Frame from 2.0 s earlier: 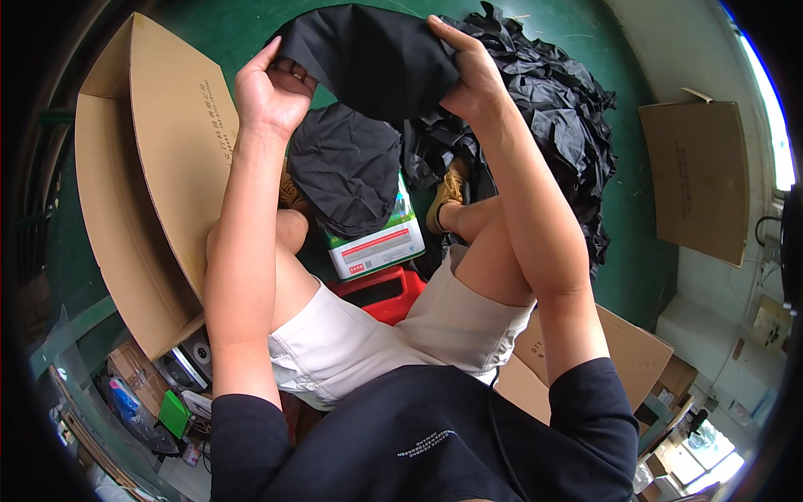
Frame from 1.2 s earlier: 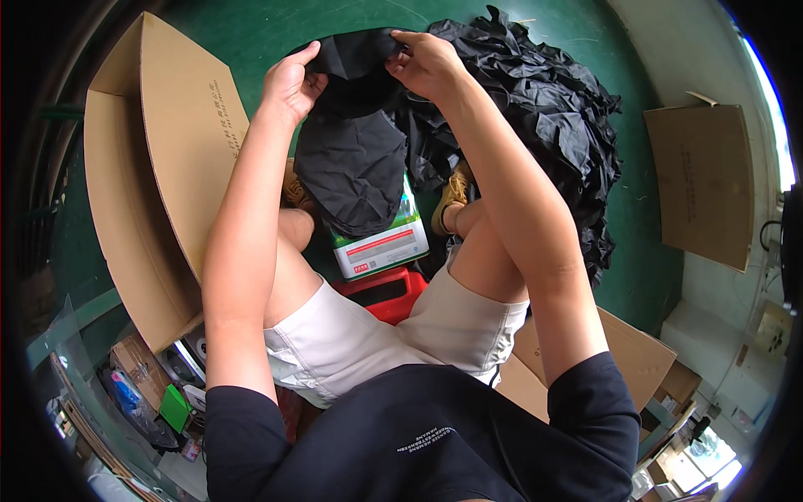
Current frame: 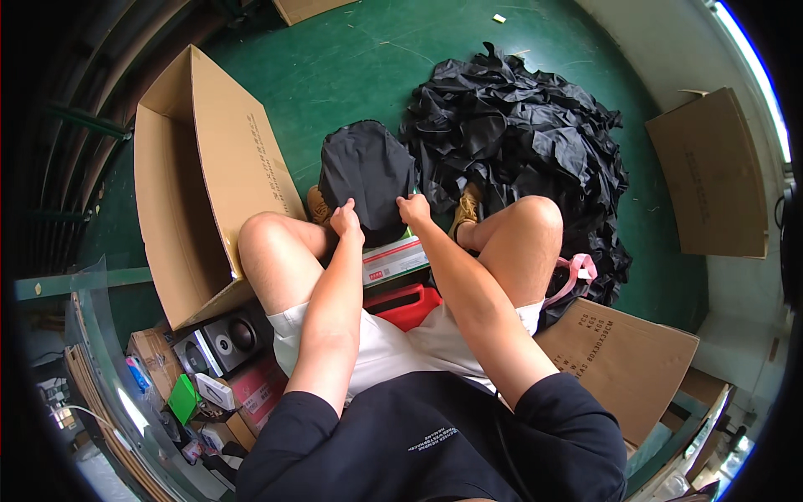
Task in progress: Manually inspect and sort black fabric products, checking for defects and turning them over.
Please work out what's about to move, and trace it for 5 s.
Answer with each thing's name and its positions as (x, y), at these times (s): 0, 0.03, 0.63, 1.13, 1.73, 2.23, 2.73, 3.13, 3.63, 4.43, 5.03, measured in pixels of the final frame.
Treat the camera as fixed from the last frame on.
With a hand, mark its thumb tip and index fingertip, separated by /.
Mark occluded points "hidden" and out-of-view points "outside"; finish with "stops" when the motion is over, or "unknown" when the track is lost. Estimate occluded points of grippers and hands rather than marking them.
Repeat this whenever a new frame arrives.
black fabric cover: hidden hidden hidden hidden hidden hidden (488, 139) (484, 122) (466, 112) (343, 87) (363, 110)
left hand: (350, 197)/(352, 204) (348, 193)/(352, 200) (315, 150)/(313, 153) (331, 169)/(313, 174) (365, 202)/(341, 194) (394, 218)/(367, 196) (399, 226)/(367, 205) (401, 224)/(369, 202) (411, 150)/(414, 167) (315, 77)/(326, 61) (340, 67)/(354, 56)
right hand: (397, 198)/(403, 201) (399, 195)/(405, 199) (396, 194)/(400, 202) (396, 183)/(402, 196) (406, 214)/(414, 215) (428, 196)/(429, 198) (477, 152)/(477, 151) (493, 109)/(494, 109) (468, 94)/(466, 87) (362, 123)/(379, 110) (402, 75)/(400, 64)

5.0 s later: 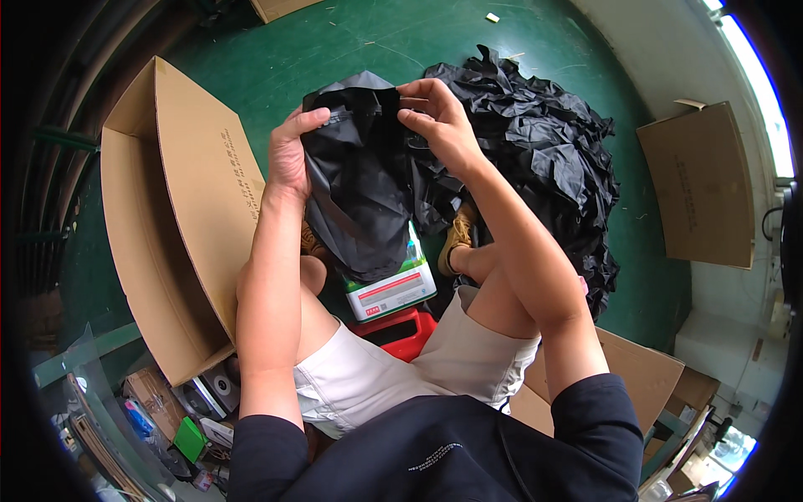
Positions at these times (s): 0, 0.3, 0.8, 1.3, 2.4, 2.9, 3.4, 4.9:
black fabric cover: (356, 157) (364, 149) (384, 154) (377, 148) (385, 151) (352, 148) (381, 103) (373, 133)
left hand: (328, 109)/(344, 91) (339, 107)/(356, 97) (327, 110)/(329, 104) (294, 97)/(327, 112) (283, 111)/(314, 106) (268, 101)/(288, 79) (257, 105)/(277, 79) (336, 110)/(342, 113)
right hand: (400, 111)/(396, 95) (402, 119)/(388, 101) (429, 96)/(415, 99) (433, 93)/(418, 101) (478, 71)/(450, 73) (439, 127)/(420, 110) (499, 73)/(476, 56) (407, 97)/(402, 97)

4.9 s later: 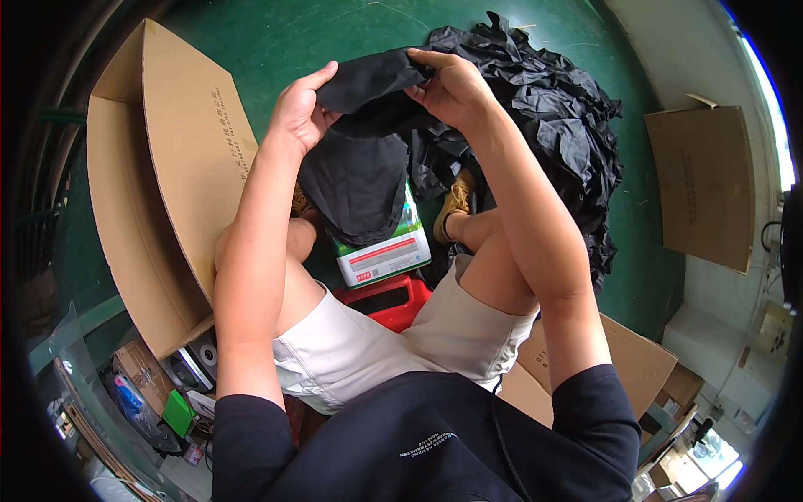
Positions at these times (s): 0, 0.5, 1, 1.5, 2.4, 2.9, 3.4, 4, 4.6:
black fabric cover: (373, 88) (320, 62) (357, 160) (361, 161) (353, 176) stops
black fabric cover: hidden hidden hidden hidden hidden hidden hidden (431, 165) (393, 96)
left hand: (333, 62)/(340, 66) (287, 69)/(296, 77) (332, 184)/(336, 198) (336, 175)/(343, 189) (335, 212)/(339, 223) (359, 205)/(330, 196) (381, 203)/(349, 184) (382, 207)/(348, 181) (384, 93)/(395, 77)
right hand: (413, 51)/(407, 51) (366, 55)/(363, 59) (384, 181)/(390, 185) (384, 157)/(383, 163) (386, 197)/(392, 201) (390, 207)/(395, 211) (435, 188)/(435, 188) (431, 167)/(432, 166) (436, 67)/(416, 67)

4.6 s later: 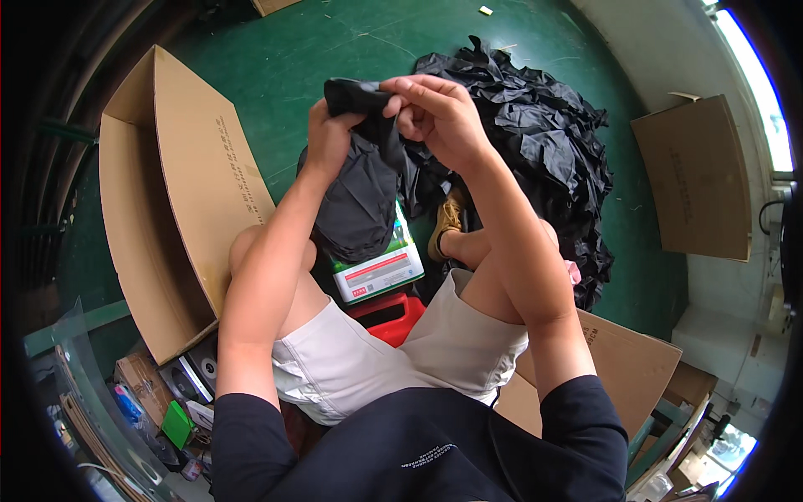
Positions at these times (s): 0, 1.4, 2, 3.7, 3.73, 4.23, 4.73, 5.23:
black fabric cover: (373, 115) (374, 115) (398, 105) (408, 89) (409, 86) (363, 124) (371, 106) (382, 99)
left hand: (366, 114)/(375, 100) (332, 56)/(337, 66) (356, 90)/(363, 73) (290, 58)/(337, 46) (297, 61)/(334, 45) (313, 88)/(336, 48) (310, 84)/(327, 49) (300, 74)/(318, 36)
right hand: (406, 86)/(390, 88) (421, 59)/(416, 62) (473, 55)/(440, 43) (516, 49)/(483, 32) (522, 46)/(485, 31) (447, 120)/(407, 101) (442, 78)/(419, 57) (489, 46)/(471, 38)

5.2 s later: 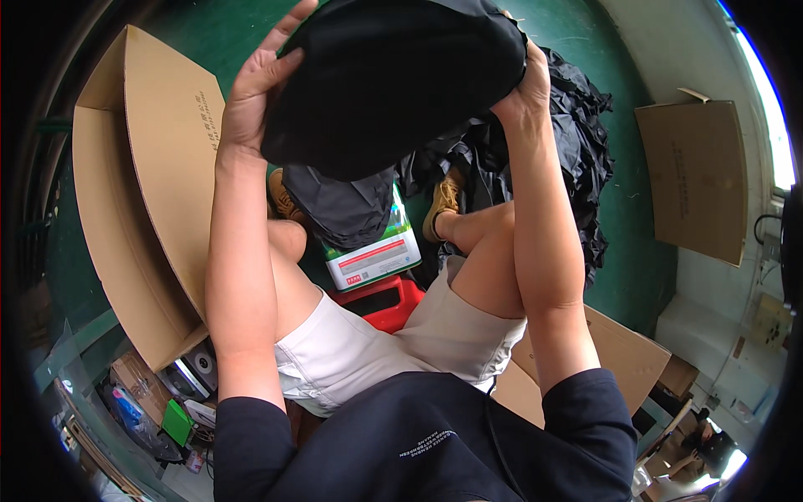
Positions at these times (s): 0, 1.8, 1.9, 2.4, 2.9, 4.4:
black fabric cover: (391, 82) (308, 47) (309, 53) (342, 154) (336, 160) (339, 168)
left hand: (291, 52)/(313, 3) (238, 39)/(240, 40) (250, 53)/(250, 55) (318, 176)/(301, 183) (316, 182)/(307, 184) (369, 204)/(331, 179)
right hand: (520, 29)/(500, 16) (368, 3)/outside (363, 19)/(360, 17) (379, 173)/(381, 179) (366, 189)/(367, 196) (406, 189)/(404, 198)

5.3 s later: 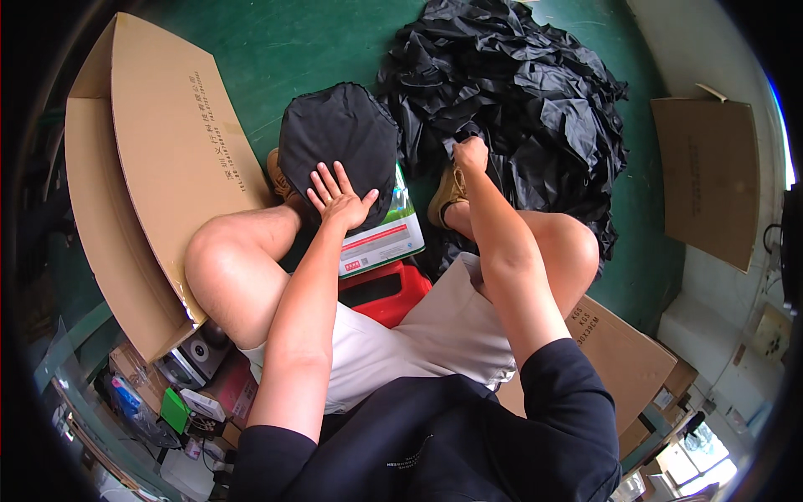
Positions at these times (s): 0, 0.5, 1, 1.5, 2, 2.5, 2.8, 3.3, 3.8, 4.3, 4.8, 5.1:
black fabric cover: (467, 132) (467, 129) (476, 19) (416, 60) (402, 21) (392, 60) (376, 75) (388, 56) (392, 61) (383, 26) (384, 29) (403, 25)
right hand: (456, 146)/(462, 146) (460, 138)/(463, 141) (476, 48)/(481, 61) (540, 36)/(493, 0) outside (466, 34)/outside (440, 32)/(427, 23) (465, 1)/(455, 16) outside/(469, 5) (507, 3)/outside (505, 3)/outside (514, 4)/outside

